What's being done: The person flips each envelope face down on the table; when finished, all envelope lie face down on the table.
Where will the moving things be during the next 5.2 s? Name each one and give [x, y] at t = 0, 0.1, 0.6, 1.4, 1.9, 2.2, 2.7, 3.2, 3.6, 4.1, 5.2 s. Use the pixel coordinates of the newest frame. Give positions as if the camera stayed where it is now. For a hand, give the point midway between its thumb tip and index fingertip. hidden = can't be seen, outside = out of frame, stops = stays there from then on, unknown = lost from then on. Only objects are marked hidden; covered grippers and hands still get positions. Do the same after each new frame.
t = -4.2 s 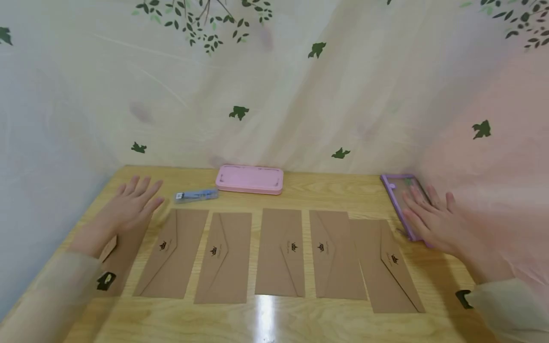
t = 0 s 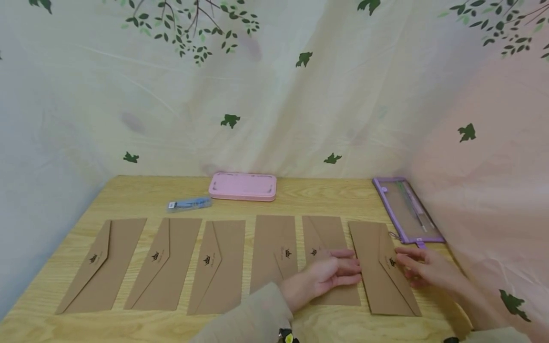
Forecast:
left hand: [356, 261] [357, 260] [361, 258] [361, 256] [365, 254] [369, 252] [373, 249] [373, 251] [374, 253] [375, 256] [369, 254]
right hand: [398, 254] [397, 254] [392, 257] [389, 256] [386, 252] [386, 249] [385, 247] [386, 246] [390, 245] [396, 242] [398, 251]

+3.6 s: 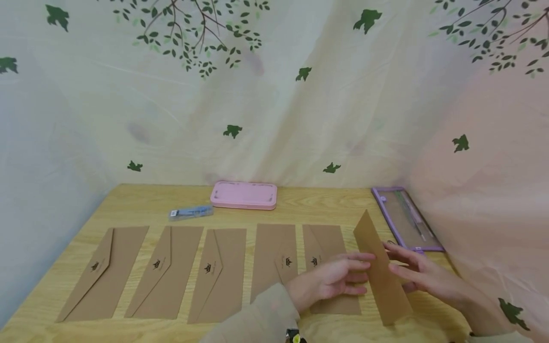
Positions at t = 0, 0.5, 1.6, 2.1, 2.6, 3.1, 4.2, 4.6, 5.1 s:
left hand: [373, 262] [375, 264] [369, 263] [368, 262] [367, 262] [363, 262] [313, 252] [309, 251] [308, 251]
right hand: [389, 253] [395, 250] [398, 259] [399, 264] [395, 263] [397, 260] [356, 253] [353, 255] [350, 252]

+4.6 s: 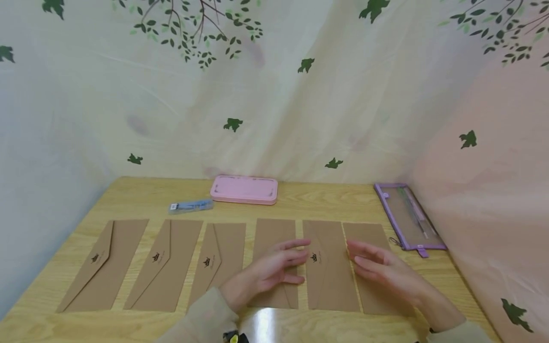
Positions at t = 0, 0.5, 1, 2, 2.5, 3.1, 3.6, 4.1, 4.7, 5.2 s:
left hand: [309, 247] [307, 247] [307, 249] [310, 250] [309, 244] [309, 239] [316, 242] [319, 242] [323, 244] [326, 247]
right hand: [354, 252] [350, 249] [350, 246] [349, 244] [349, 244] [342, 243] [337, 243] stops

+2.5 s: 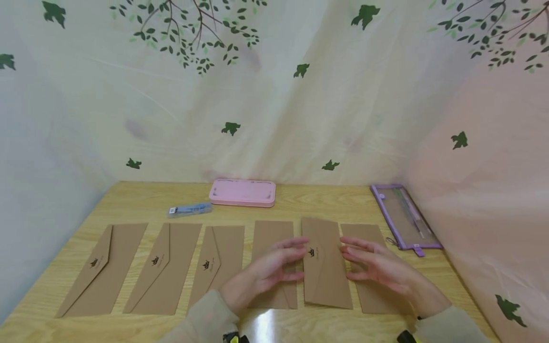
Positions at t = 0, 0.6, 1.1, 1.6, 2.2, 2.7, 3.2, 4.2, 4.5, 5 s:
left hand: [307, 245] [307, 240] [314, 243] [317, 243] [321, 244] [324, 247] [325, 248] [318, 249] [316, 250] [311, 250]
right hand: [346, 244] [340, 243] [334, 244] [332, 246] [332, 244] [332, 243] [336, 243] [346, 247] [349, 249] [349, 253]

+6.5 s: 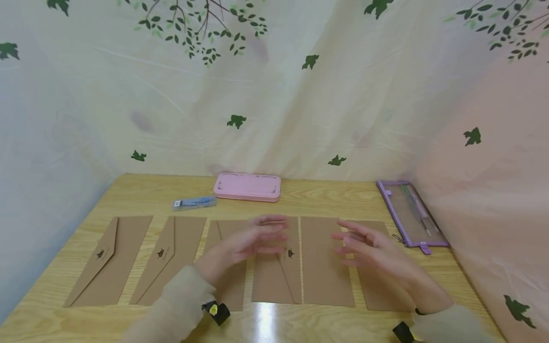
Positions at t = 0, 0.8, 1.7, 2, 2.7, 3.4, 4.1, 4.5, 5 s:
brown paper envelope: [278, 259] [278, 259] [278, 259] [278, 259] [278, 258] [279, 255] [276, 254] [272, 253] [266, 249]
left hand: [285, 225] [261, 233] [259, 239] [262, 240] [260, 238] [258, 239] [259, 237] [261, 237] [265, 236]
right hand: [341, 232] [299, 236] [300, 241] [304, 238] [298, 238] [296, 239] [292, 239] [283, 237] [269, 233]

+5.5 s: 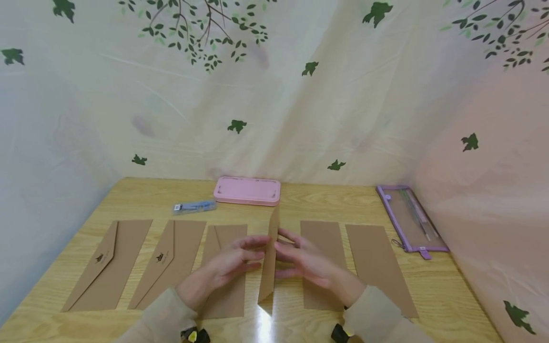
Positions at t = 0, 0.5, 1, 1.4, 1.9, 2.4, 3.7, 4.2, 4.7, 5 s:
left hand: [268, 246] [263, 246] [258, 245] [256, 245] [253, 244] [252, 243] [203, 231] [204, 237] stops
right hand: [275, 236] [284, 238] [290, 243] [294, 244] [296, 248] [295, 253] [252, 236] stops

